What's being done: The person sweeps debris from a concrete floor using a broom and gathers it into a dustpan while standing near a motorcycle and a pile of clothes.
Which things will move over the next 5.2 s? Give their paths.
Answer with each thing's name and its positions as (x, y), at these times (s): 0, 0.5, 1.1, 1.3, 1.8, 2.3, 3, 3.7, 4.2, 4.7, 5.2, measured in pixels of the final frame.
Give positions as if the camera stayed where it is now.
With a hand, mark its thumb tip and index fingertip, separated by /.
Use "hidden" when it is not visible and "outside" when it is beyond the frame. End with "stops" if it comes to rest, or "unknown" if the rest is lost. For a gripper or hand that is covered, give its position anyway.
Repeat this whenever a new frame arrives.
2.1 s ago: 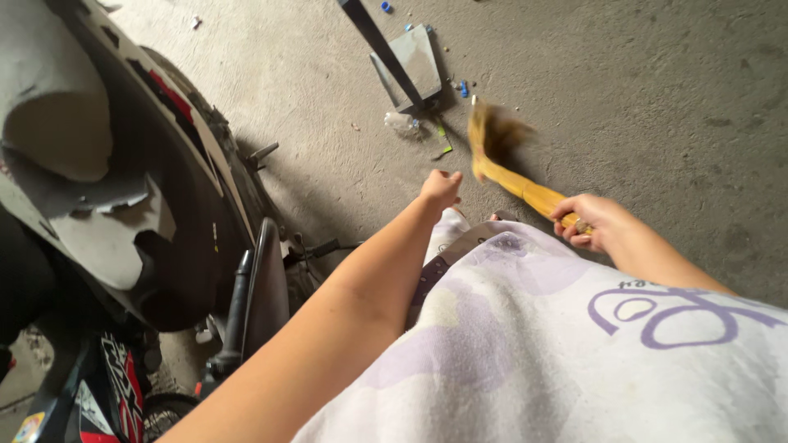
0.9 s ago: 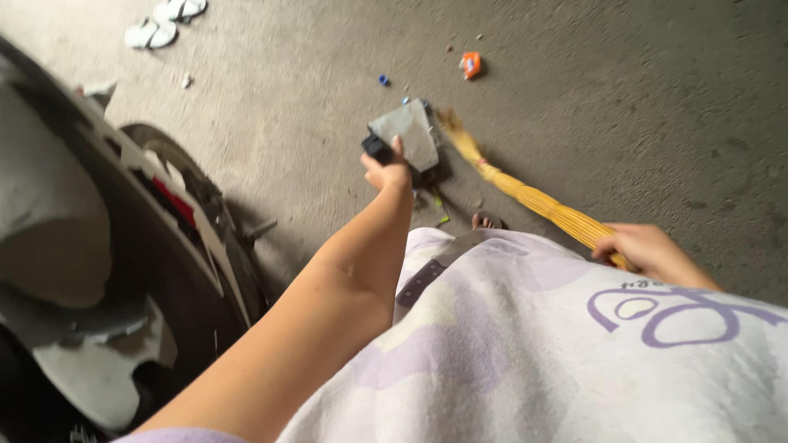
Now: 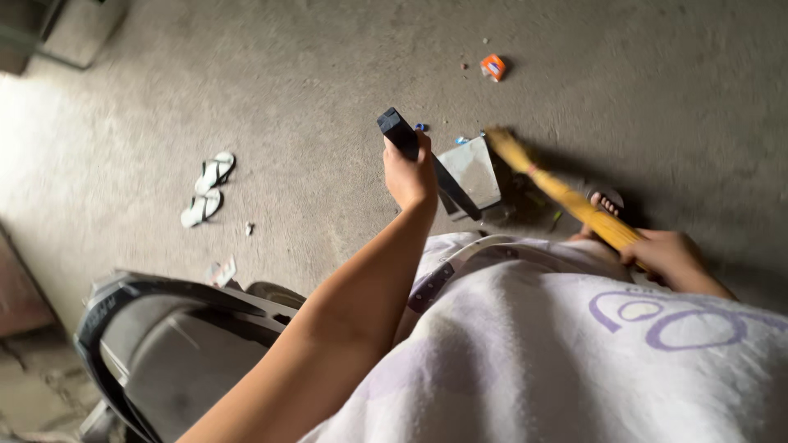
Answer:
yellow straw broom: (557, 191) (644, 284) (520, 263) (495, 263) (601, 299) (533, 270) (530, 257) (577, 248) (456, 250) (588, 298) (458, 245)
gray long-handled dustpan: (465, 180) (428, 187) (430, 223) (430, 220) (440, 241) (430, 231) (425, 230) (422, 221) (410, 218) (397, 219) (398, 218)
clear plastic bottle: (501, 213) (501, 213) (499, 216) (451, 206) (452, 210) (511, 195) (460, 150) (475, 95) (467, 79) stops
green wrapper: (542, 207) (542, 207) (525, 209) (518, 209) (422, 219) stops
left hand: (421, 131)/(403, 135) (392, 205)/(389, 187) (389, 233)/(397, 211) (404, 213)/(409, 202) (403, 206)/(408, 204) (397, 189)/(402, 184) (372, 177)/(377, 173) (396, 160)/(394, 156) (385, 159)/(383, 157) (373, 162)/(370, 161) (383, 164)/(379, 159)
right hand: (626, 256)/(625, 250) (636, 353)/(645, 363) (539, 313)/(553, 319) (532, 320)/(547, 329) (618, 364)/(627, 377) (563, 320)/(574, 316) (591, 354)/(597, 345) (610, 303)/(628, 295) (523, 283)/(527, 296) (620, 349)/(625, 353) (495, 272)/(503, 284)

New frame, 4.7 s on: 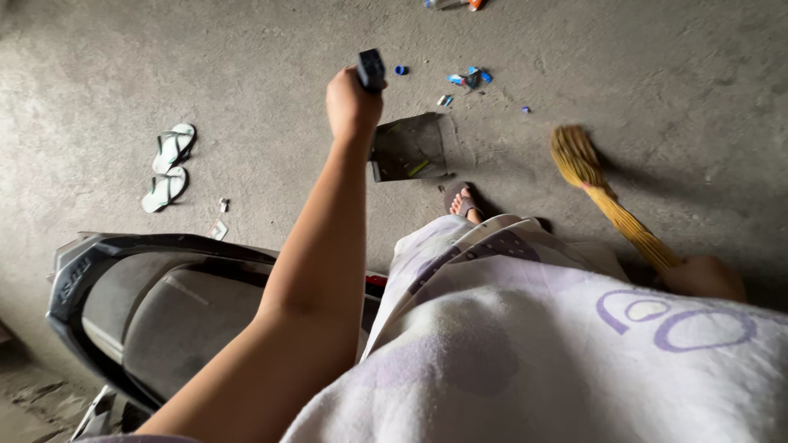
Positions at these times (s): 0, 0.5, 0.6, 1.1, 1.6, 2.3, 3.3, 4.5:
yellow straw broom: (609, 207) (469, 175) (440, 178) (558, 156) (629, 135) (474, 155) (517, 114) (485, 169)
gray long-handled dustpan: (408, 148) (407, 146) (401, 147) (421, 140) (432, 134) (424, 131) (417, 118) (371, 122)
crumpled blue wrapper: (470, 78) (470, 78) (470, 78) (470, 78) (470, 78) (439, 87) (343, 93) (343, 93)
left hand: (376, 80)/(372, 80) (386, 83)/(381, 77) (380, 80)/(378, 75) (342, 80)/(357, 79) (359, 63)/(366, 62) (362, 69)/(371, 64) (343, 54)/(353, 48) (333, 63)/(331, 61)
right hand: (649, 248)/(653, 253) (513, 196)/(521, 208) (506, 192)/(513, 205) (653, 245)/(649, 217) (677, 181)/(689, 179) (556, 173)/(555, 163) (583, 139)/(587, 130) (498, 201)/(517, 195)

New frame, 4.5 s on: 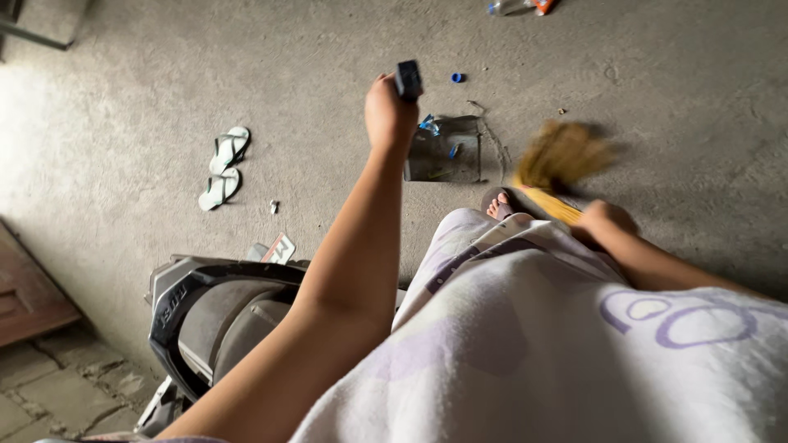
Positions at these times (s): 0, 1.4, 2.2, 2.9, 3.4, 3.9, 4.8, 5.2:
yellow straw broom: (552, 194) (479, 186) outside (694, 59) (716, 17) (655, 62) (546, 93) (586, 74)
gray long-handled dustpan: (443, 149) (423, 160) (508, 109) (525, 89) (518, 91) (497, 87) (442, 86) (427, 83)
green wrapper: hidden hidden hidden (506, 125) (504, 114) (493, 118) (464, 120) (442, 128)
left hand: (409, 89)/(408, 88) (382, 106)/(383, 103) (420, 46)/(433, 42) (443, 16)/(450, 16) (430, 17)/(441, 16) (436, 23)/(431, 23) (371, 73)/(378, 59) (383, 53)/(379, 33)
right hand: (565, 230)/(585, 224) (558, 204)/(563, 205) outside outside (781, 46)/outside outside (678, 132)/(670, 116) (650, 108)/(664, 106)

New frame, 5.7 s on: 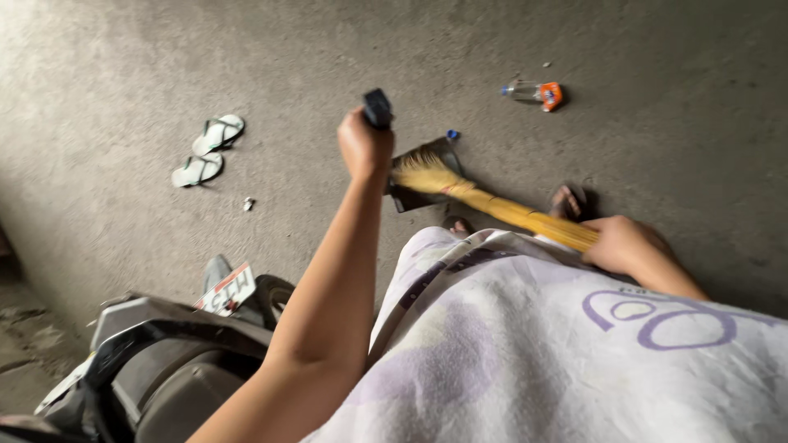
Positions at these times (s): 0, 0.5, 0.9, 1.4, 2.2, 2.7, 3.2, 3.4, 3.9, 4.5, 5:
yellow straw broom: (490, 203) (725, 118) (721, 97) (538, 135) (418, 47) (343, 14) outside outside outside outside outside
gray long-handled dustpan: (422, 176) (514, 112) (553, 79) (531, 84) (323, 72) (225, 88) (202, 70) (202, 61) (98, 49) outside outside
clear plastic bottle: (521, 91) (521, 91) (521, 91) (419, 117) (364, 68) (334, 41) (334, 41) (317, 22) (148, 76) (87, 149) (66, 203)
green wrapper: (463, 161) (506, 117) (549, 84) (457, 79) (323, 72) (233, 94) (228, 98) (229, 96) (157, 93) outside (3, 32)
orange wrapper: (550, 96) (550, 96) (550, 96) (499, 97) (345, 98) (264, 110) (256, 98) (255, 90) (174, 80) (16, 61) (26, 38)
left hand: (382, 117)/(377, 110) (422, 63)/(431, 58) (452, 36)/(462, 30) (425, 53)/(435, 45) (230, 119)/(226, 119) (298, 154)/(281, 160) (256, 135)/(246, 145) (245, 135)/(237, 145) (128, 130)/(125, 143) outside outside/(1, 59)
right hand: (587, 258)/(581, 233) outside (753, 136)/(765, 136) (619, 145)/(613, 143) (505, 56)/(503, 53) (415, 16)/(417, 14) outside outside outside outside outside

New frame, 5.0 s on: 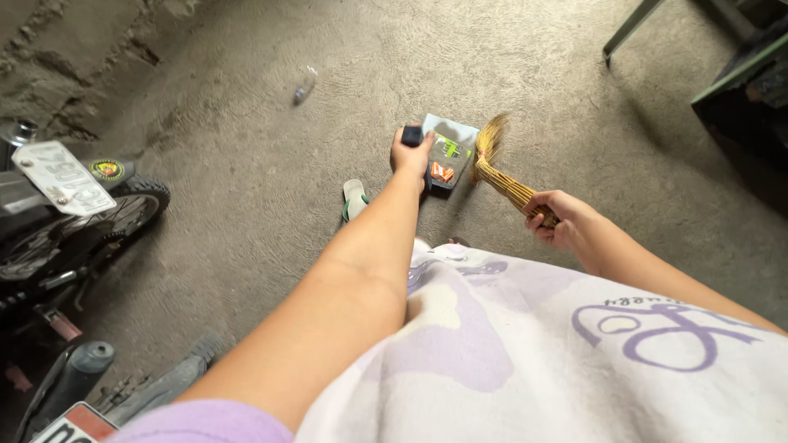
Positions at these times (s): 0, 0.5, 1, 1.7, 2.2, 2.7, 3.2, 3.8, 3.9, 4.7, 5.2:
yellow straw broom: (497, 177) (492, 169) (459, 177) (317, 329) outside outside outside outside outside outside outside
gray long-handled dustpan: (448, 154) (467, 147) (467, 147) hidden hidden hidden hidden hidden hidden hidden hidden
clear plastic bottle: (304, 85) (265, 54) hidden hidden hidden hidden hidden hidden hidden hidden hidden
orange wrapper: (441, 172) (453, 152) (453, 152) hidden hidden hidden hidden hidden hidden hidden hidden
left hand: (434, 135)/(419, 134) (383, 160)/(348, 158) (347, 203)/(313, 211) outside outside outside outside outside outside outside outside
right hand: (529, 205)/(532, 207) (510, 177)/(515, 180) (460, 163)/(460, 160) (297, 290)/(299, 299) outside outside outside outside outside outside outside

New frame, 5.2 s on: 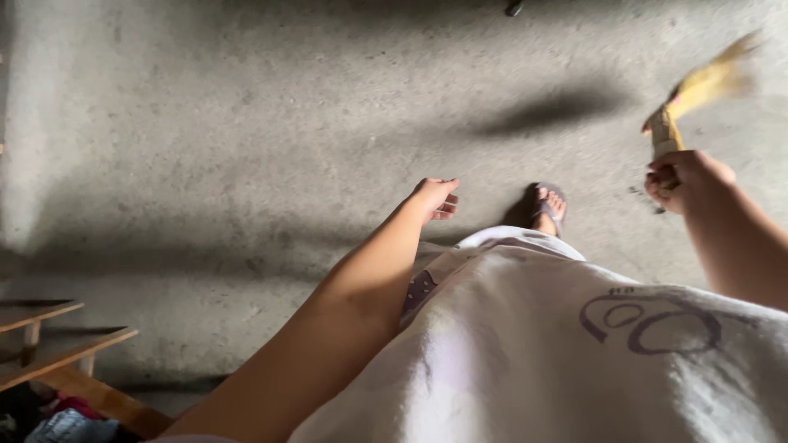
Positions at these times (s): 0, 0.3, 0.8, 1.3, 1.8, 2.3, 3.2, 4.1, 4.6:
yellow straw broom: (671, 121) (409, 176) (426, 227) (505, 195) (393, 253) (528, 148) (453, 123) (595, 104) (523, 72)
left hand: (456, 182)/(456, 189) (383, 215)/(390, 227) (359, 237)/(368, 251) (403, 246)/(414, 260) (377, 239)/(389, 251) (345, 195)/(360, 213) (313, 148)/(322, 168) (442, 106)/(441, 133) (497, 106)/(489, 137)
right hand: (660, 162)/(662, 165) (435, 229)/(437, 237) (478, 249)/(472, 251) (521, 258)/(518, 262) (424, 253)/(427, 256) (527, 186)/(536, 190) (478, 151)/(476, 153) (624, 137)/(624, 143) (568, 142)/(579, 145)

